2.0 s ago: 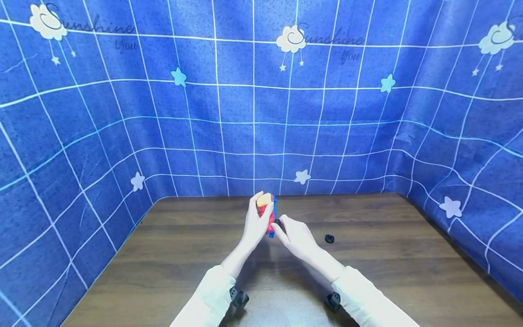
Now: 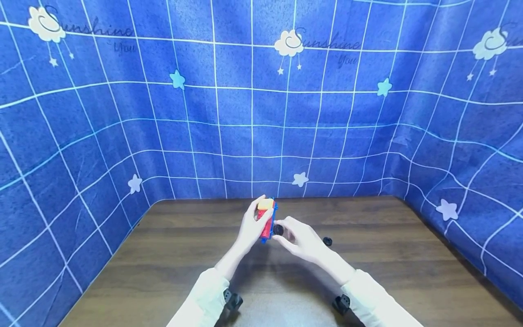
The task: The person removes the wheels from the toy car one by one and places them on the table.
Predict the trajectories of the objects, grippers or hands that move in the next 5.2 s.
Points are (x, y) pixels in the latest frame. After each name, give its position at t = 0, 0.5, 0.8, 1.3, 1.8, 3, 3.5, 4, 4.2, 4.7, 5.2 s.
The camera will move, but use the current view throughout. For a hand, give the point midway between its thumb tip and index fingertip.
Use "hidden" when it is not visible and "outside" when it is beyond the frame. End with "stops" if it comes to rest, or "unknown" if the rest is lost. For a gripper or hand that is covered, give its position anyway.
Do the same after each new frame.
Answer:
black toy wheel: (278, 230) (279, 231) (281, 232) (286, 231) (294, 229) (311, 230) (315, 229) (323, 230) (324, 231) (328, 232) (333, 234)
right hand: (268, 232) (271, 232) (274, 232) (279, 233) (287, 230) (304, 232) (309, 230) (316, 230) (318, 231) (322, 231) (327, 233)

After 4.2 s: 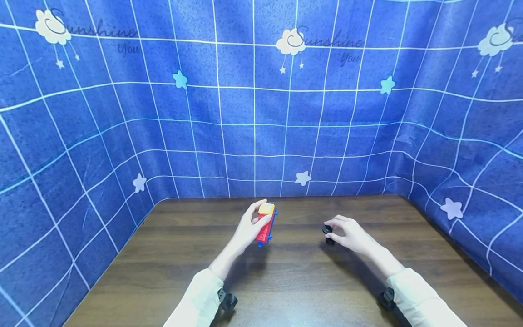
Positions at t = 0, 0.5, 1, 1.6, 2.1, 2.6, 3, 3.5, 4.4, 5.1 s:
black toy wheel: (327, 230) (331, 230) (335, 232) (342, 233) (345, 235) (346, 239) (346, 239) (346, 239) (345, 239) hidden
right hand: (320, 230) (325, 230) (329, 232) (336, 232) (338, 234) (339, 240) (340, 240) (339, 238) (337, 234) (333, 233)

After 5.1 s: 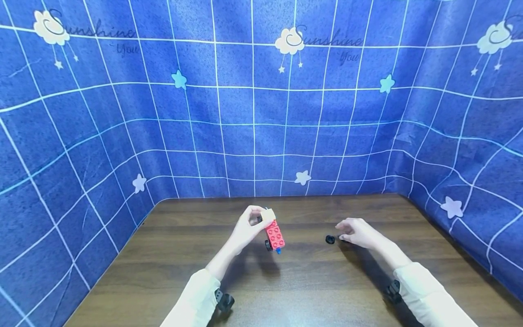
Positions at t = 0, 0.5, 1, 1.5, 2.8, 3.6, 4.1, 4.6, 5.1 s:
black toy wheel: (268, 244) (269, 245) (278, 238) (282, 232) (283, 226) (286, 224) (289, 222) (289, 221) (289, 215)
right hand: (333, 233) (329, 232) (325, 232) (321, 230) (307, 228) (293, 223) (287, 223) (285, 221) (285, 217)

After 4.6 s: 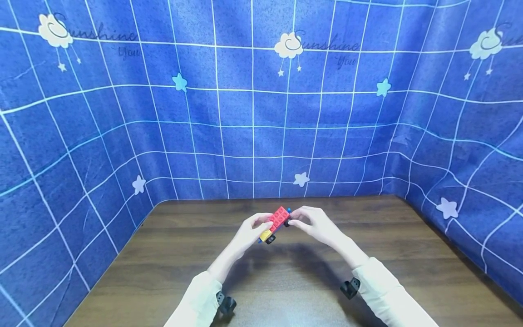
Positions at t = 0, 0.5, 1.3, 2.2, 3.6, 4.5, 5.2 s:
right hand: (284, 221) (284, 217) (281, 218) (278, 220) (279, 221) (282, 221) (276, 213)

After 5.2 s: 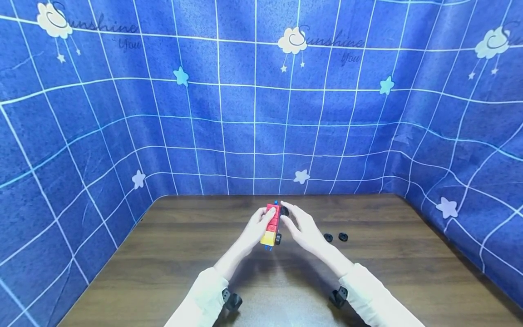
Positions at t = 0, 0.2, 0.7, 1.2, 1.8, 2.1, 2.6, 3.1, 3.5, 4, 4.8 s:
black toy wheel: (284, 211) (284, 213) (286, 214) (289, 217) (296, 218) (299, 222) (302, 222) (306, 224) (310, 226) (316, 225) (328, 223)
right hand: (276, 210) (275, 213) (278, 215) (282, 218) (289, 219) (292, 222) (296, 224) (299, 225) (304, 227) (310, 226) (321, 225)

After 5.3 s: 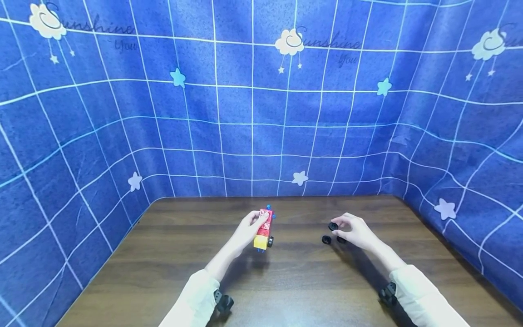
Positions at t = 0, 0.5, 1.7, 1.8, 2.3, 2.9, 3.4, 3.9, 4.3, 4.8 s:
black toy wheel: (333, 226) (341, 229) (354, 233) (354, 234) stops
right hand: (327, 227) (335, 229) (349, 233) (349, 234) (351, 238) (349, 238) (350, 237) (350, 234) stops

